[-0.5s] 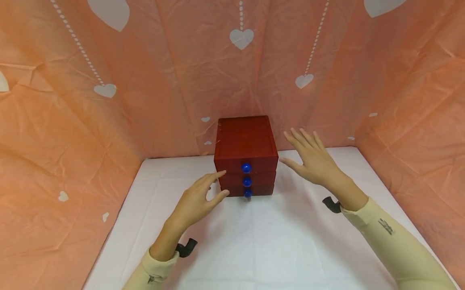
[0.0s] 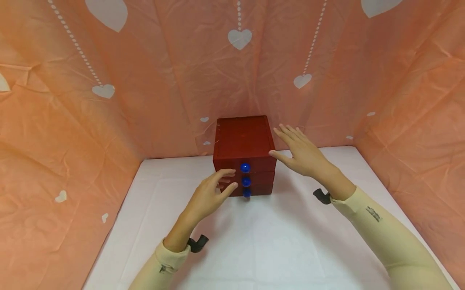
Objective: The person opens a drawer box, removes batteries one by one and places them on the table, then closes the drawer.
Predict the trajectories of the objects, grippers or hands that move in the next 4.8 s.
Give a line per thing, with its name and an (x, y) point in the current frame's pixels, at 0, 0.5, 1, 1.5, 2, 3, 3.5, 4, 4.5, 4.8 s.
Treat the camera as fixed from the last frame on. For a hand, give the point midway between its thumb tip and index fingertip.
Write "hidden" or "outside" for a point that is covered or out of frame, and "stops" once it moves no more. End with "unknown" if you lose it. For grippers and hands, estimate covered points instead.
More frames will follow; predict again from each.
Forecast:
left hand: (234, 180) (241, 179) (243, 175) (245, 172) (245, 171) (246, 171) (246, 174) (246, 177) (247, 180) (247, 182)
right hand: (271, 142) (261, 137) (255, 133) (250, 131) (246, 132) stops

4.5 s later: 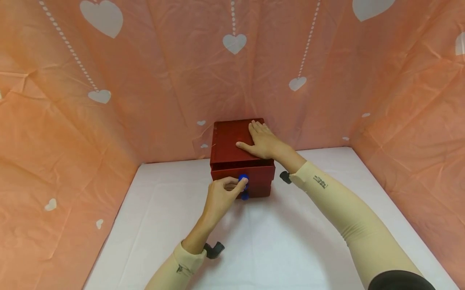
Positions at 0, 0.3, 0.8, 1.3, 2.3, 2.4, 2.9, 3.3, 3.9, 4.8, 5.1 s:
red drawer with blue knob: (243, 174) (243, 175) (244, 178) (244, 180) (244, 182) (244, 182) (245, 185) (245, 188) (244, 193) (244, 199) (244, 202)
left hand: (244, 183) (244, 184) (244, 189) (245, 193) (246, 193) (246, 194) (247, 198) (246, 203) (246, 210) (245, 219) (245, 221)

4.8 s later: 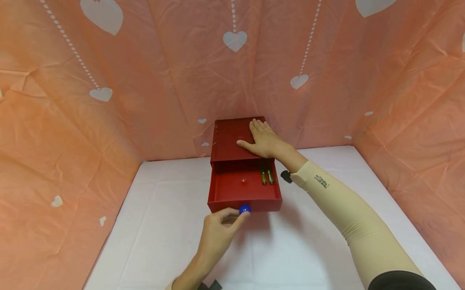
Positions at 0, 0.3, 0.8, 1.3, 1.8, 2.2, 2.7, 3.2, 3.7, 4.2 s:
red drawer with blue knob: (245, 197) (245, 200) (245, 203) (245, 206) stops
left hand: (246, 216) (246, 219) (247, 224) (247, 227) (246, 229) (242, 228) (247, 209) (248, 190) (254, 182) (257, 183)

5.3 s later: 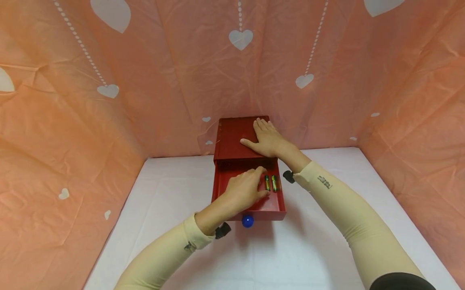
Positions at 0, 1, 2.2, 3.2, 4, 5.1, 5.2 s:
green and gold battery: (267, 184) (267, 185) (256, 179) (223, 166) (200, 167) (190, 180) (189, 181)
left hand: (265, 183) (266, 186) (254, 182) (220, 168) (198, 169) (187, 181) (187, 182)

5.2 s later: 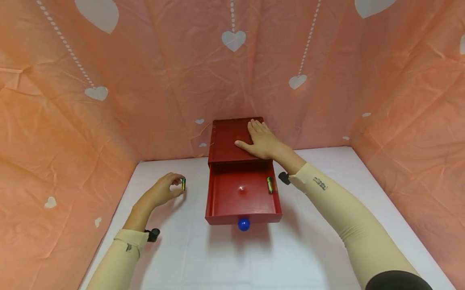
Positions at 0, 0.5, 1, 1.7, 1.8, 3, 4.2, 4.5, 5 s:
left hand: (181, 185) (178, 190) (179, 192) (178, 193) (177, 193) (182, 179) (207, 171) (217, 172) (236, 174)

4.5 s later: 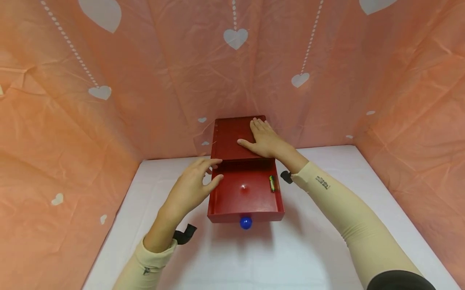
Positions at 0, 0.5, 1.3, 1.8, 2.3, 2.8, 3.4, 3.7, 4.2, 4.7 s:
green and gold battery: (272, 184) (272, 184) (272, 184) (272, 184) (272, 184) (272, 184) (272, 186) (271, 186) (260, 179) (248, 174)
left hand: (219, 170) (238, 173) (259, 180) (265, 182) (269, 183) (269, 182) (269, 186) (268, 188) (258, 182) (246, 178)

